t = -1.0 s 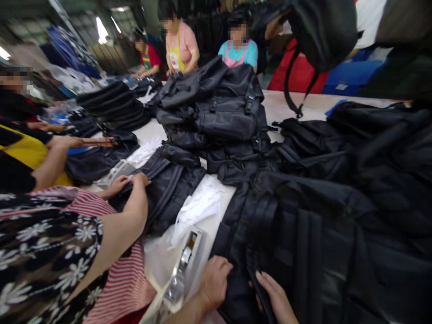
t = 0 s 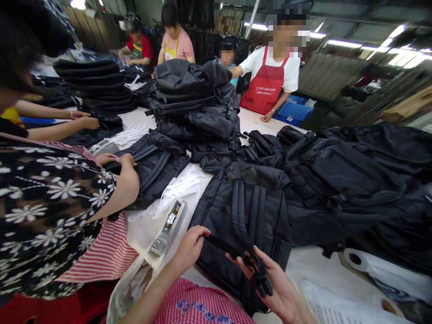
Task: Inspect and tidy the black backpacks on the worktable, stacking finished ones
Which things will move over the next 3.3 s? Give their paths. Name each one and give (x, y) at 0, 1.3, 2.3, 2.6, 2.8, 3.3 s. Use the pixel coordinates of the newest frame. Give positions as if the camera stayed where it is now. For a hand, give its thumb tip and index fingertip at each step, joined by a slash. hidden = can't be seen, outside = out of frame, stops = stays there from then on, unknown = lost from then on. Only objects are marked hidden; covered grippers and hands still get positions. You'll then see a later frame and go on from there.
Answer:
left hand: (202, 239)/(211, 237) (225, 251)/(215, 266) (208, 243)/(198, 258) (211, 237)/(200, 251) (211, 223)/(202, 233) (210, 214)/(205, 222)
right hand: (248, 249)/(244, 251) (253, 187)/(255, 190) (239, 186)/(243, 189) (245, 179)/(248, 183) (252, 182)/(251, 179) (240, 188)/(247, 178)

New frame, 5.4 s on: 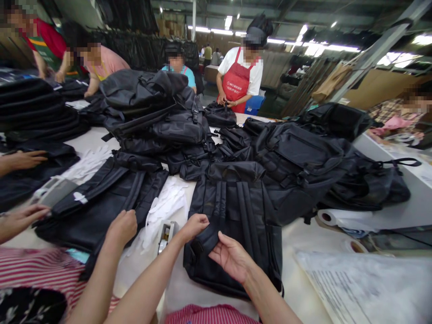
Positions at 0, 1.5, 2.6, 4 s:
left hand: (211, 225)/(208, 229) (209, 223)/(206, 228) (209, 283)/(204, 279) (194, 238)/(197, 235)
right hand: (215, 232)/(212, 233) (212, 253)/(208, 251) (221, 259)/(220, 262) (227, 235)/(221, 235)

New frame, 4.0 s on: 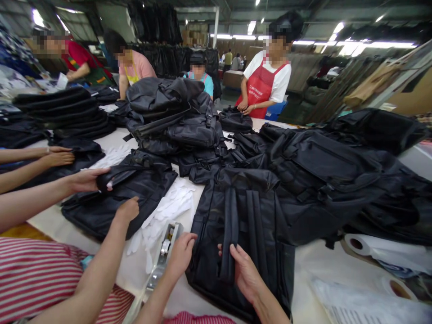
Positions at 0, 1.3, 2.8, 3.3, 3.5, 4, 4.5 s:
left hand: (196, 241)/(200, 240) (210, 253)/(213, 245) (208, 254)/(211, 242) (216, 236)/(219, 224) (215, 234)/(221, 220) (215, 240)/(225, 223) (211, 257)/(214, 241)
right hand: (230, 244)/(224, 244) (212, 239)/(213, 239) (218, 240)/(219, 249) (214, 238)/(216, 239) (218, 235)/(217, 235) (211, 240)/(211, 236) (225, 241)/(220, 254)

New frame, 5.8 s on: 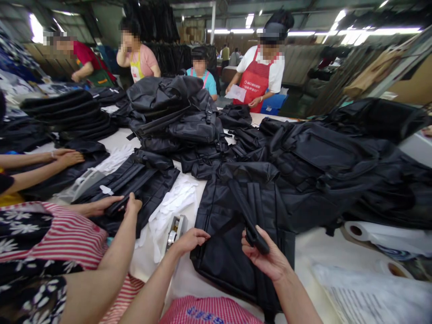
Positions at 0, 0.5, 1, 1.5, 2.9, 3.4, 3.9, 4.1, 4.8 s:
left hand: (205, 244)/(212, 242) (210, 245)/(210, 244) (212, 242)/(213, 243) (216, 232)/(215, 242) (220, 241)/(215, 241) (219, 244)/(217, 242) (220, 242)/(218, 241) (216, 240)/(216, 240) (221, 240)/(218, 242)
right hand: (254, 227)/(250, 230) (254, 229)/(251, 229) (220, 242)/(217, 241) (214, 242)/(214, 240) (220, 228)/(219, 225) (218, 230)/(217, 223) (217, 231)/(217, 223) (220, 226)/(219, 224) (221, 233)/(225, 226)

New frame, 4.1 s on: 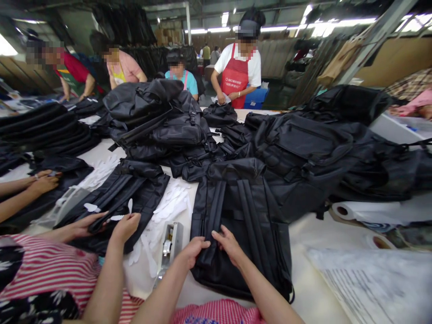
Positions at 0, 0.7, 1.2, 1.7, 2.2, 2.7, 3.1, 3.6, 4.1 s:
black backpack: (240, 228) (241, 227) (238, 226) (247, 240) (252, 247) (250, 248) (247, 247) (250, 247) (243, 238)
left hand: (212, 244)/(212, 243) (217, 243)/(215, 245) (220, 242)/(214, 240) (250, 261)/(261, 261) (305, 270)/(307, 269) (294, 269)/(291, 271) (295, 261)/(290, 264) (307, 264)/(300, 274) (300, 269)/(294, 283)
right hand: (214, 229)/(214, 226) (216, 235)/(220, 227) (264, 258)/(264, 251) (309, 230)/(295, 233) (318, 202)/(296, 206) (308, 200)/(306, 204) (295, 193)/(293, 197) (296, 182)/(294, 188) (278, 182)/(280, 187)

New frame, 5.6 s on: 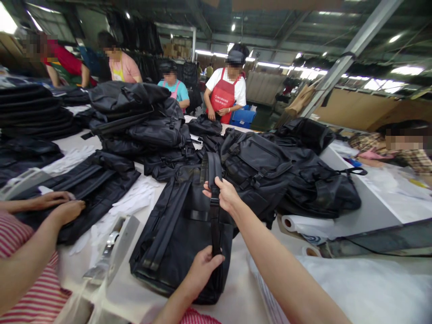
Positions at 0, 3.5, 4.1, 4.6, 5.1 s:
black backpack: (186, 232) (183, 207) (182, 236) (181, 269) (181, 276)
left hand: (222, 257)/(223, 257) (83, 202)/(84, 197) unknown
right hand: (214, 177)/(213, 179) (194, 168)/(203, 159) unknown

